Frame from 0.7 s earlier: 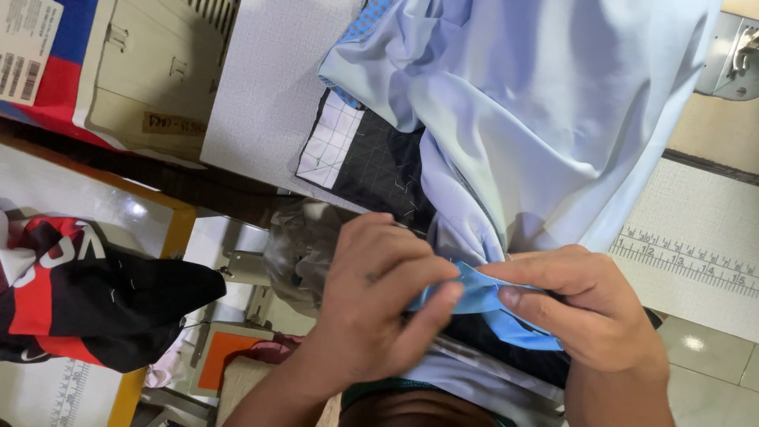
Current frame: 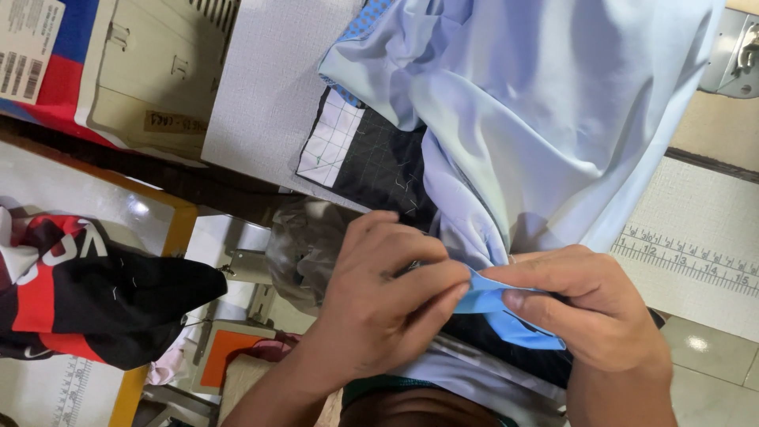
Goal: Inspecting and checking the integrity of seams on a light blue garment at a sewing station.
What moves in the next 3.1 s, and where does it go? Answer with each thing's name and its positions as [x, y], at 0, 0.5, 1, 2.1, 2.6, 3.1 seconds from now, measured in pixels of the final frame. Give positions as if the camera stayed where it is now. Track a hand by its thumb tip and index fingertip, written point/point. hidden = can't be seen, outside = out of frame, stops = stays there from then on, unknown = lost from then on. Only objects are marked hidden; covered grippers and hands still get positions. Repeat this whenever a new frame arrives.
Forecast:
left hand: [462, 283]/[465, 275] [456, 277]/[464, 268] [448, 269]/[461, 245] [478, 300]/[487, 283] [469, 291]/[467, 286] [479, 311]/[478, 299]
right hand: [508, 298]/[478, 276] [510, 301]/[479, 279] [510, 300]/[481, 281] [522, 298]/[492, 287] [524, 302]/[501, 293] [539, 317]/[519, 323]

